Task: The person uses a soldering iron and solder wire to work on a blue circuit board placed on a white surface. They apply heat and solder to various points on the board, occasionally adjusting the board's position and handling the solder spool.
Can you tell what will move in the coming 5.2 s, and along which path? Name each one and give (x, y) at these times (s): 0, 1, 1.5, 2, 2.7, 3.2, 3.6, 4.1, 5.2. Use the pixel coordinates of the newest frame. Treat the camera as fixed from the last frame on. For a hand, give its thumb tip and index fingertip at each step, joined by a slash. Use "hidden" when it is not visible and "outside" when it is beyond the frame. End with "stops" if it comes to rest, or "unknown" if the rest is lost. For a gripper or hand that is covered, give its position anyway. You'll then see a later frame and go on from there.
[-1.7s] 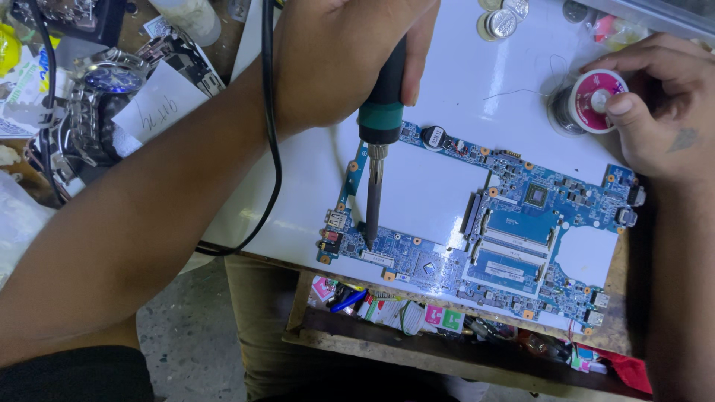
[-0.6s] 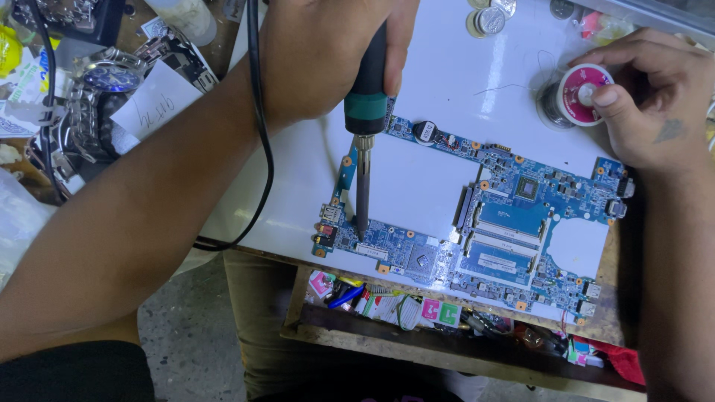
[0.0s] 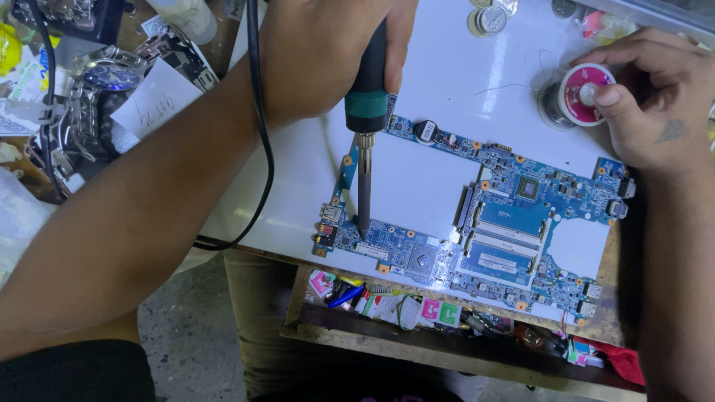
left hand: (387, 7)/(381, 61) outside/(377, 70) outside/(383, 78) outside/(382, 77) outside/(382, 79) outside/(382, 76) outside/(380, 75) outside/(385, 71) outside/(383, 75)

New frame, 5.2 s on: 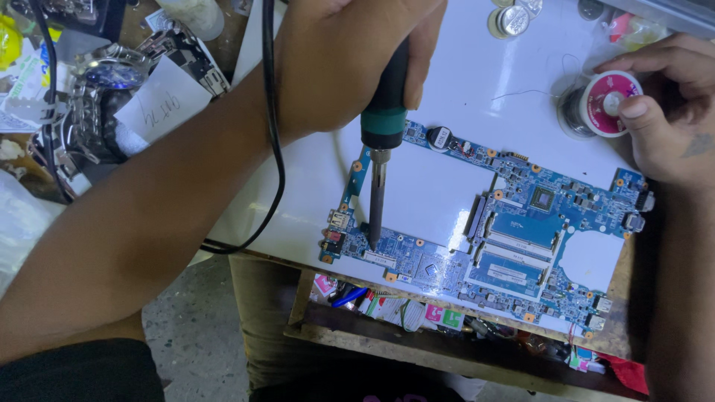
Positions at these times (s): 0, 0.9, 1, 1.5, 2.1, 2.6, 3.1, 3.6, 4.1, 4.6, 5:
left hand: outside/(399, 82) outside/(407, 82) outside/(408, 87) outside/(406, 87) outside/(408, 81) outside/(406, 85) outside/(408, 88) outside/(407, 88) outside/(408, 87) (411, 4)/(411, 82) (415, 8)/(415, 86)
right hand: (621, 112)/(617, 82) (629, 111)/(631, 81) (630, 112)/(633, 81) (629, 109)/(624, 81) (628, 107)/(623, 82) (627, 108)/(621, 81) (627, 111)/(620, 80) (626, 108)/(620, 82) (621, 109)/(618, 83) (527, 205)/(547, 143) (458, 302)/(461, 234)

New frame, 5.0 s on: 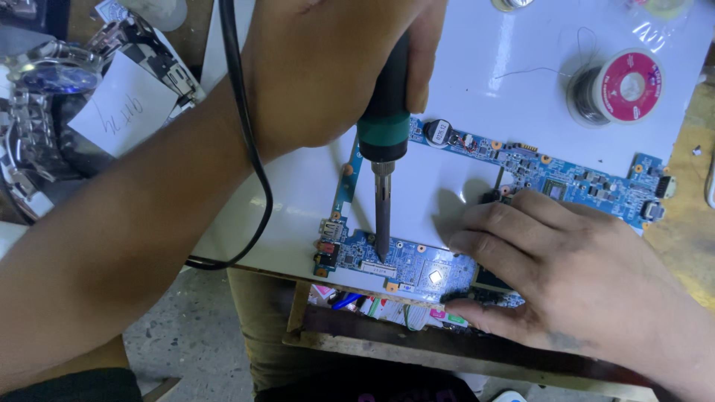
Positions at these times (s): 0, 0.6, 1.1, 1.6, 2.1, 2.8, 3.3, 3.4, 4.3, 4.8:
left hand: outside/(404, 80) outside/(406, 82) outside/(408, 87) outside/(411, 91) outside/(405, 89) stops
right hand: (461, 309)/(465, 235) (463, 306)/(466, 239) (473, 306)/(446, 241) (468, 306)/(448, 247) (468, 306)/(450, 246) (467, 308)/(452, 248) (467, 307)/(448, 244) (468, 308)/(443, 246) (468, 309)/(438, 244) (487, 263)/(469, 204)

